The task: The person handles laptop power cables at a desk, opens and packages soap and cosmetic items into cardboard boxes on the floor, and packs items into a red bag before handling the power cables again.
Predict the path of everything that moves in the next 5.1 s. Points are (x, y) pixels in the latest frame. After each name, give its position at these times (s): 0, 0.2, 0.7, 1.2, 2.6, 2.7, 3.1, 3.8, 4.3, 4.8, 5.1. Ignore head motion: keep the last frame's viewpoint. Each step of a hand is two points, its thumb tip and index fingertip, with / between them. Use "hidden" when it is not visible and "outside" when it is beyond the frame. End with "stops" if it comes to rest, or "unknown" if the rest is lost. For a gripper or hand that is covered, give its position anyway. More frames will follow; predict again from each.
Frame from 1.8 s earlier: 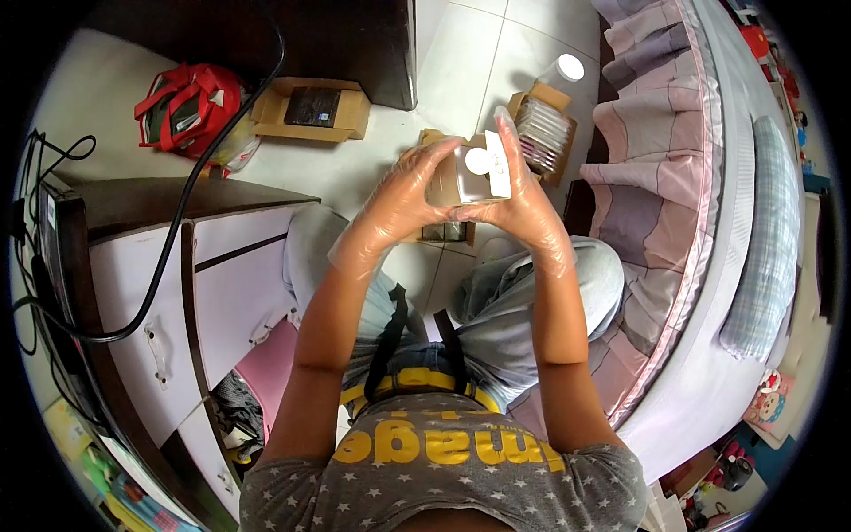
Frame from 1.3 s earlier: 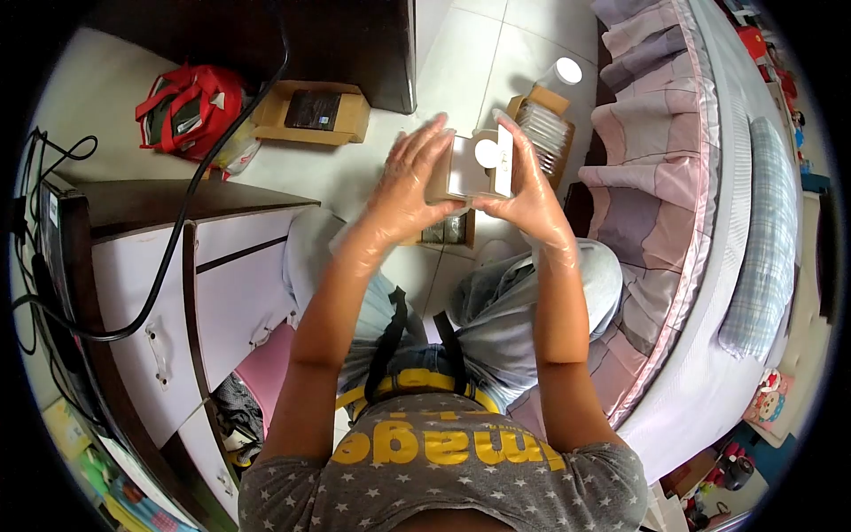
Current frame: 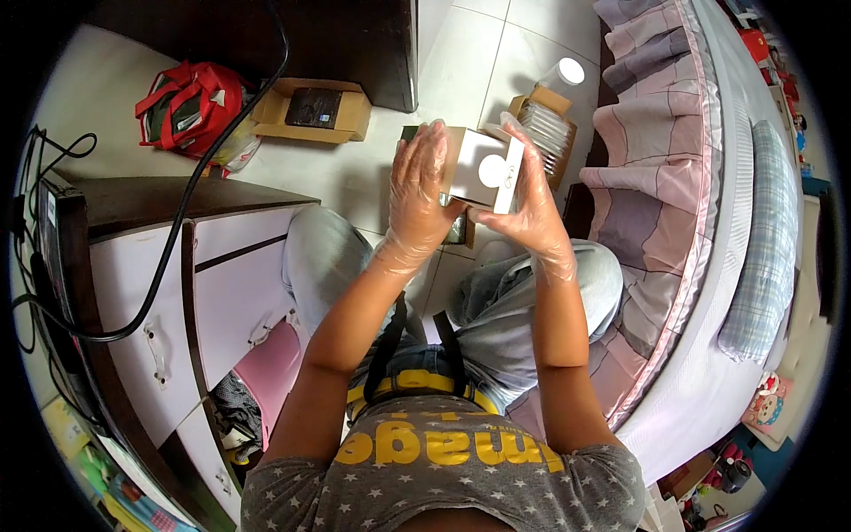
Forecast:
green and cream product box: (465, 166) (467, 168) (466, 170) (463, 170) (468, 168) (466, 168) (466, 171) (457, 173) (451, 173) (457, 179) (463, 199)
left hand: (467, 192)/(444, 133) (467, 192)/(450, 135) (465, 192)/(448, 137) (462, 189)/(445, 140) (470, 198)/(444, 136) (468, 199)/(442, 137) (467, 200)/(441, 138) (460, 199)/(443, 144) (454, 195)/(458, 171) (462, 194)/(452, 155) (468, 226)/(445, 172)
right hand: (467, 221)/(506, 127) (467, 219)/(504, 131) (460, 217)/(512, 135) (457, 217)/(509, 141) (473, 200)/(495, 127) (471, 203)/(490, 131) (471, 211)/(490, 129) (479, 231)/(498, 126) (501, 192)/(501, 152) (463, 218)/(491, 140) (470, 231)/(476, 157)

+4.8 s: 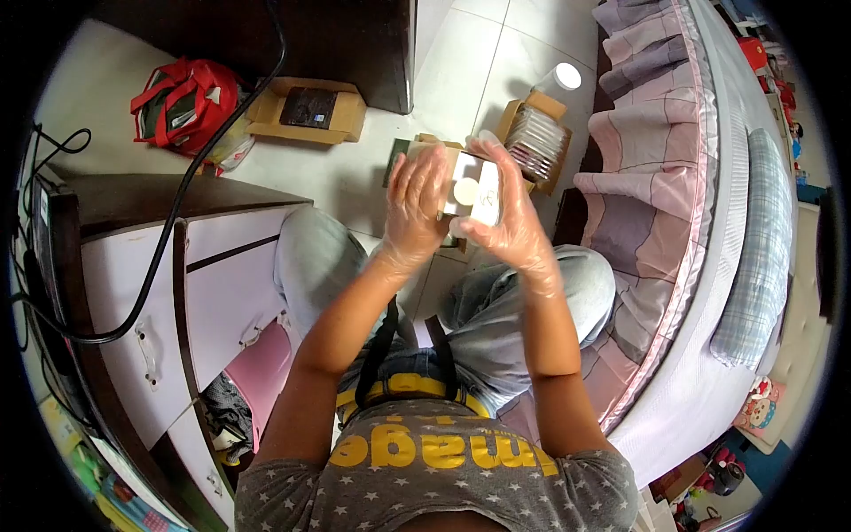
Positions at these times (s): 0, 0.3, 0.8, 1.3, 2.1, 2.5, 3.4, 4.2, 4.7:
green and cream product box: (452, 184) (458, 204) (453, 210) (434, 211) (430, 213) (419, 232) (431, 239) stops
left hand: (456, 198)/(447, 159) (462, 230)/(439, 176) (451, 233)/(448, 182) (430, 235)/(427, 198) (411, 230)/(403, 206) (409, 249)/(401, 219) (422, 254)/(426, 242) (429, 255)/(445, 237) (424, 254)/(435, 228)
right hand: (458, 223)/(487, 144) (464, 235)/(471, 162) (452, 237)/(466, 167) (439, 223)/(440, 210) (437, 231)/(441, 212) (428, 250)/(441, 226) (443, 257)/(453, 237) (446, 258)/(454, 245) (451, 252)/(451, 249)

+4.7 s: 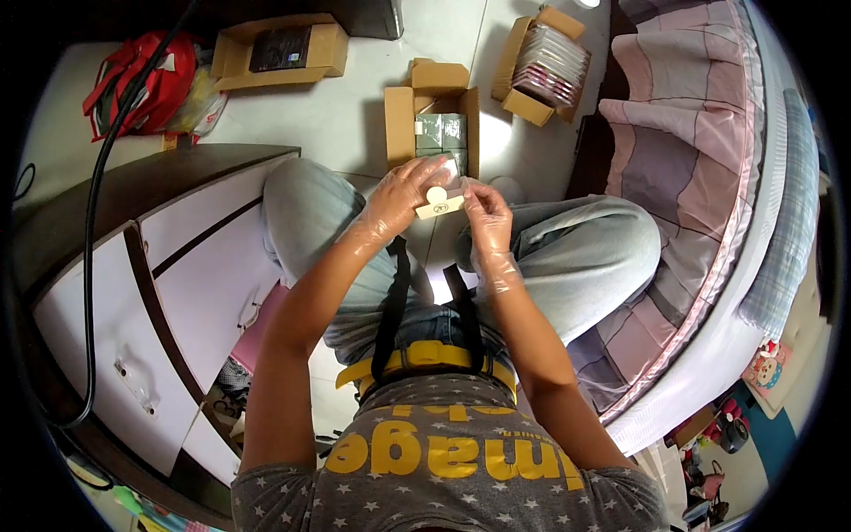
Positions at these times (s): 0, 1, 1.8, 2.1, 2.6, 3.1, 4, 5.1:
left hand: (432, 197)/(444, 166) (436, 216)/(449, 189) (412, 224)/(403, 211) (424, 208)/(428, 215) (422, 219)/(426, 220) (422, 204)/(416, 202) (415, 200)/(412, 202) (416, 197)/(413, 198)
right hand: (465, 194)/(465, 190) (460, 214)/(464, 211) (459, 208)/(458, 200) (458, 213)/(457, 201) (457, 213)/(457, 203) (460, 201)/(460, 194) stops

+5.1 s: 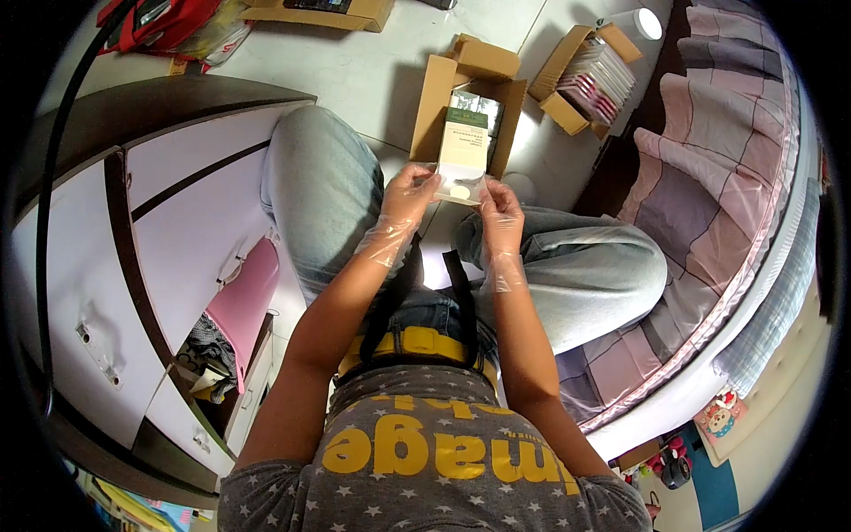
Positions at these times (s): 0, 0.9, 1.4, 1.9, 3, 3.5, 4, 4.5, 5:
green and cream product box: (464, 152) (467, 147) (473, 139) (487, 130) (460, 113) (456, 117) (456, 116) (454, 114) (459, 119)
left hand: (440, 177)/(436, 177) (441, 161)/(439, 143) (455, 158)/(453, 134) (466, 149)/(460, 124) (467, 146)/(452, 114) (464, 150)/(449, 117) (464, 160)/(445, 122) (464, 157)/(447, 121) (472, 157)/(454, 131)
right hand: (482, 191)/(484, 183) (481, 188)/(489, 163) (479, 162)/(488, 147) (479, 170)/(500, 140) (474, 199)/(526, 161) (472, 201)/(508, 172) (469, 204)/(499, 173) (470, 200)/(493, 168) (475, 198)/(496, 169)

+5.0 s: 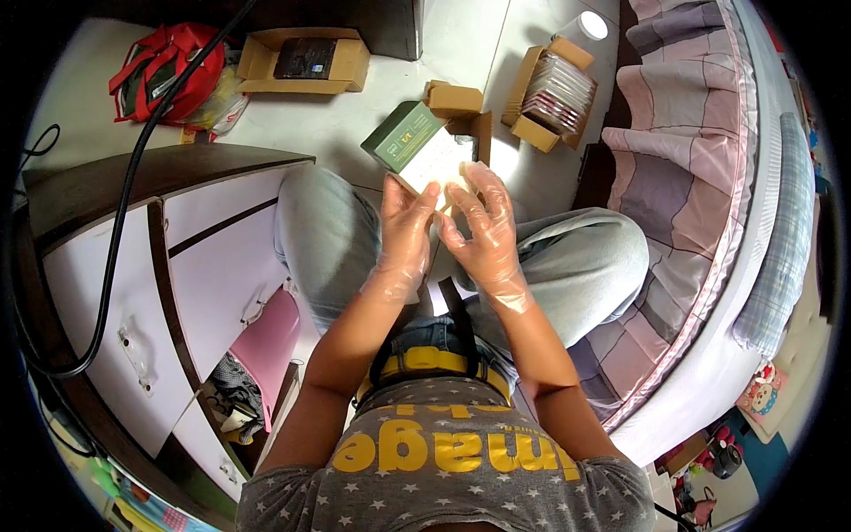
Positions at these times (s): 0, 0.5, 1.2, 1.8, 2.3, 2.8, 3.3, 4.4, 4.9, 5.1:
green and cream product box: (419, 156) (416, 156) (428, 154) (434, 161) (437, 162) (437, 162) (428, 157) (431, 153) (428, 157) (443, 163)
left hand: (435, 184)/(419, 166) (431, 186)/(409, 160) (424, 181)/(416, 161) (429, 180)/(426, 169) (433, 179)/(429, 169) (431, 176)/(430, 168) (426, 172)/(426, 163) (432, 174)/(431, 165) (432, 176)/(433, 166) (441, 193)/(437, 172)
right hand: (445, 219)/(454, 189) (439, 221)/(461, 189) (450, 222)/(443, 195) (453, 220)/(450, 202) (450, 218)/(452, 205) (451, 217)/(450, 198) (438, 229)/(457, 185) (443, 220)/(450, 189) (433, 222)/(468, 168) (442, 211)/(489, 160)

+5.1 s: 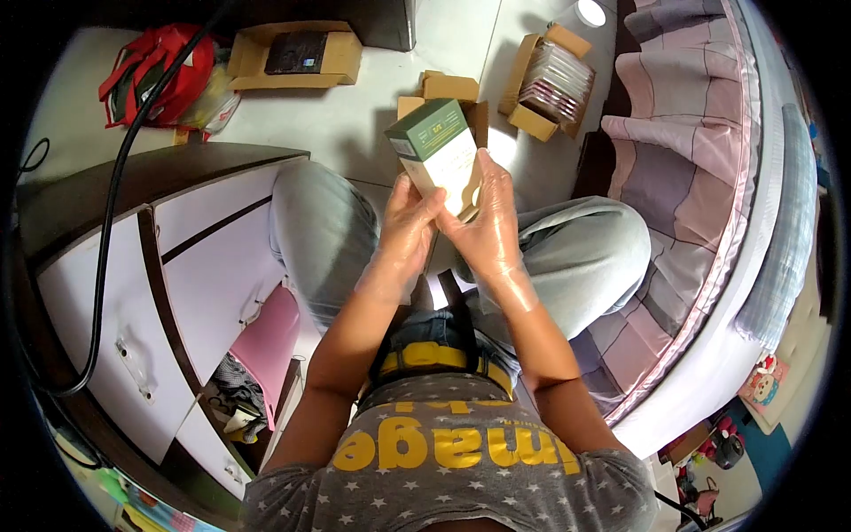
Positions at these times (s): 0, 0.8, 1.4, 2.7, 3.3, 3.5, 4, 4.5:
green and cream product box: (437, 156) (413, 171) (415, 176) (421, 178) (424, 179) (424, 179) (439, 179) (426, 172)
left hand: (436, 187)/(432, 166) (396, 201)/(425, 167) (406, 208)/(433, 170) unknown
right hand: (438, 206)/(485, 152) (451, 244)/(465, 193) (470, 227)/(471, 212) (475, 227)/(472, 209) (475, 225)/(471, 208) (475, 224)/(472, 209) (466, 225)/(480, 193) (458, 238)/(460, 202)

